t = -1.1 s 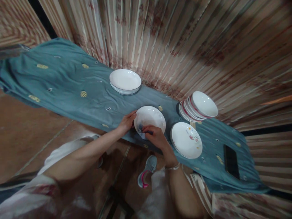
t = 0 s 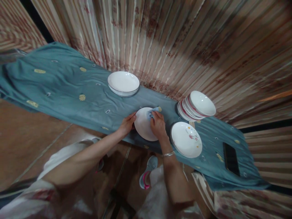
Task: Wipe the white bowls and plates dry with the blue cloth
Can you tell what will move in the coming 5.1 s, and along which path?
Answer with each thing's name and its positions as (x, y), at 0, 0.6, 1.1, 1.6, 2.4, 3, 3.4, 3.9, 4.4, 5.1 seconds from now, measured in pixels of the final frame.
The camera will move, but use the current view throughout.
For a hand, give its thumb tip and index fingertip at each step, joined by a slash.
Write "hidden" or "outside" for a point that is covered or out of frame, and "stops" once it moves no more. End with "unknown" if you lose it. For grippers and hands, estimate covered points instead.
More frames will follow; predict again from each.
small blue cloth: (153, 113) (141, 112) (135, 126) (148, 140) (157, 121) (140, 112) (134, 116) (136, 130) (150, 133) (156, 121)
right hand: (153, 118)/(150, 112) (141, 116)/(138, 110) (136, 129)/(134, 127) (152, 143)/(145, 141) (158, 124)/(154, 124) (141, 118)/(139, 110) (136, 121)/(133, 115) (139, 132)/(134, 132) (153, 136)/(149, 137) (155, 124)/(151, 123)

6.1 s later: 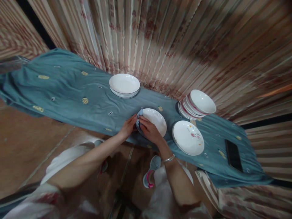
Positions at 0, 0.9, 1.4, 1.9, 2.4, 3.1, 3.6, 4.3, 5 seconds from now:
small blue cloth: (139, 118) (151, 142) (158, 131) (157, 121) (144, 120) (142, 113) (156, 113) (157, 132) (138, 132)
right hand: (141, 125)/(135, 120) (154, 140)/(148, 142) (161, 133)/(156, 134) (159, 126)/(154, 123) (146, 127)/(140, 121) (144, 119)/(141, 109) (157, 121)/(154, 112) (159, 134)/(157, 134) (140, 136)/(136, 130)

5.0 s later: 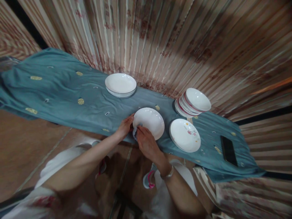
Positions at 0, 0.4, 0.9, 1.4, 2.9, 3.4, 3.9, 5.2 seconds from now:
small blue cloth: (136, 131) (136, 119) (148, 115) (152, 128) (150, 129) (164, 127) (168, 124) (151, 104)
left hand: (135, 116)/(137, 114) (134, 115)/(137, 115) (136, 117)/(136, 114) (136, 117)/(136, 114) (137, 118)/(139, 117) (145, 133)/(148, 125) (148, 135)/(152, 135) (147, 119)/(146, 117)
right hand: (137, 135)/(134, 130) (133, 125)/(133, 118) (144, 120)/(145, 113) (152, 131)/(150, 125) (155, 130)/(150, 126) (166, 126)/(164, 123) (171, 122)/(169, 119) (154, 111)/(153, 100)

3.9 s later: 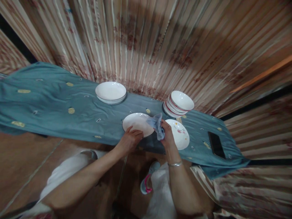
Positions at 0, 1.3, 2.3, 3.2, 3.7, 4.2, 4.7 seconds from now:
white shallow bowl: (139, 125) (139, 121) (131, 121) (134, 120) (133, 121) (136, 119) (136, 119)
small blue cloth: (157, 125) (139, 108) (140, 122) (133, 118) (140, 124) (133, 123) (141, 118)
left hand: (140, 138)/(144, 138) (135, 122)/(135, 120) (121, 118)/(123, 114) (127, 117)/(127, 117) (124, 118)/(124, 117) (129, 118)/(129, 117) (130, 119)/(129, 118)
right hand: (159, 123)/(157, 120) (142, 114)/(140, 104) (140, 126)/(144, 118) (136, 123)/(135, 111) (145, 128)/(142, 119) (135, 129)/(130, 118) (146, 118)/(143, 109)

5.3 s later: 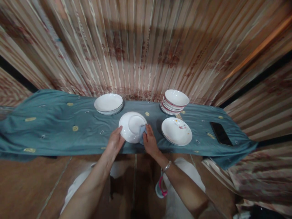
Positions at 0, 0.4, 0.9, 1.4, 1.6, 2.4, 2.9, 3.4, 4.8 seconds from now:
small blue cloth: (142, 131) (136, 141) (125, 130) (116, 123) (126, 113) (143, 125) (137, 133) (136, 136) (136, 114)
left hand: (123, 126)/(124, 124) (121, 126)/(123, 121) (117, 124)/(122, 123) (115, 121)/(121, 121) (116, 122)/(122, 122) (117, 125)/(121, 123) (115, 125)/(121, 122) (115, 125)/(119, 121) (114, 122)/(120, 122)
right hand: (144, 133)/(145, 124) (138, 141)/(137, 129) (124, 141)/(117, 134) (118, 123)/(115, 118) (128, 114)/(126, 110) (142, 130)/(146, 122) (135, 139)/(142, 129) (136, 141)/(139, 131) (136, 112)/(133, 110)

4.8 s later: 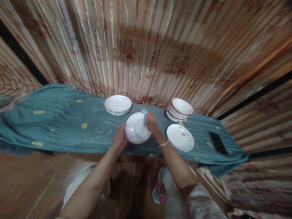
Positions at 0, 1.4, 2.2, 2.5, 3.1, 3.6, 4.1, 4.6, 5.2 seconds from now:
small blue cloth: (145, 117) (135, 140) (138, 126) (145, 123) (146, 133) (140, 141) (128, 134) (128, 126) (145, 119)
right hand: (146, 116)/(142, 113) (136, 151)/(133, 141) (141, 127)/(138, 119) (148, 127)/(146, 119) (148, 137)/(148, 128) (142, 144)/(142, 135) (131, 141)/(127, 133) (130, 129)/(127, 120) (148, 117)/(146, 112)

